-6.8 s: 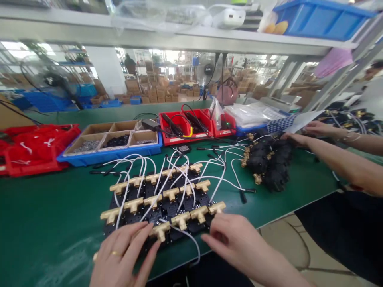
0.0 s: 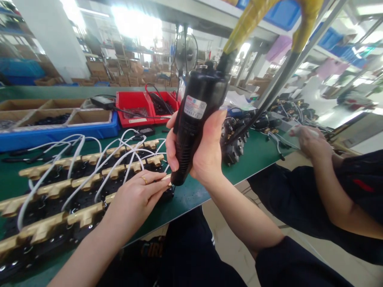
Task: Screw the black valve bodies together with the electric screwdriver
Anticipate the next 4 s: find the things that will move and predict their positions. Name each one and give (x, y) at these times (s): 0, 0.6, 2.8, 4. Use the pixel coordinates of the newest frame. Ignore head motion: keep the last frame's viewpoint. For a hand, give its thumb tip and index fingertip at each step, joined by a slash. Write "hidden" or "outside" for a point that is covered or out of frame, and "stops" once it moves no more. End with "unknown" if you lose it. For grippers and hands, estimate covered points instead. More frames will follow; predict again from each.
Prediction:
black electric screwdriver with yellow-wrapped cord: (193, 124) (184, 125) (159, 136) (147, 140)
left hand: (168, 186)/(172, 182) (166, 178)/(171, 180) unknown
right hand: (213, 102)/(169, 127) (199, 104)/(165, 129) (184, 107)/(126, 146) (162, 116)/(113, 152)

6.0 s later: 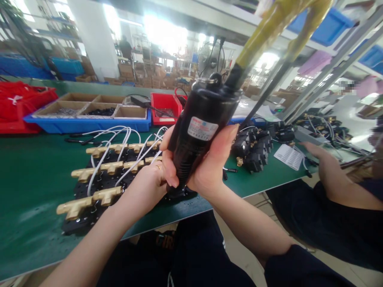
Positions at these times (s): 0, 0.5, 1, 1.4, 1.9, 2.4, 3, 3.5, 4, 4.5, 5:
black electric screwdriver with yellow-wrapped cord: (199, 134) (190, 135) (199, 134) (182, 136) (185, 138) (174, 139) (149, 142) (153, 141) (150, 139) (145, 143) (133, 139)
right hand: (229, 127)/(154, 154) (221, 132)/(154, 164) (231, 115)/(156, 150) (208, 121)/(145, 155) (210, 129)/(144, 158) (200, 118)/(147, 157) (174, 129)/(110, 157) (186, 125)/(118, 162) (167, 116)/(115, 161) (170, 139)/(111, 168) (168, 113)/(102, 153)

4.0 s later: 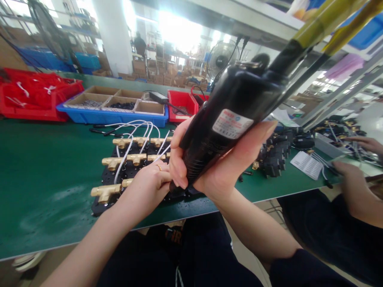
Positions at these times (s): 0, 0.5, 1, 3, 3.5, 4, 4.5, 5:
black electric screwdriver with yellow-wrapped cord: (220, 128) (205, 133) (202, 126) (143, 134) (124, 134) (127, 136) hidden (112, 132)
left hand: (170, 178)/(180, 189) (168, 178)/(179, 187) (162, 179)/(167, 188) unknown
right hand: (256, 104)/(170, 147) (246, 128)/(160, 155) (254, 102)/(161, 139) (163, 122)/(99, 174) unknown

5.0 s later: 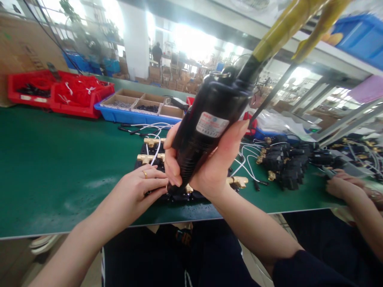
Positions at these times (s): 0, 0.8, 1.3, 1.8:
black electric screwdriver with yellow-wrapped cord: (205, 132) (213, 135) (174, 121) (159, 131)
left hand: (169, 185)/(168, 193) (168, 186)/(172, 194) (153, 180)/(153, 194) (156, 179)/(145, 196)
right hand: (239, 116)/(159, 143) (250, 105)/(169, 147) (225, 99)/(124, 153) (192, 113)/(117, 155)

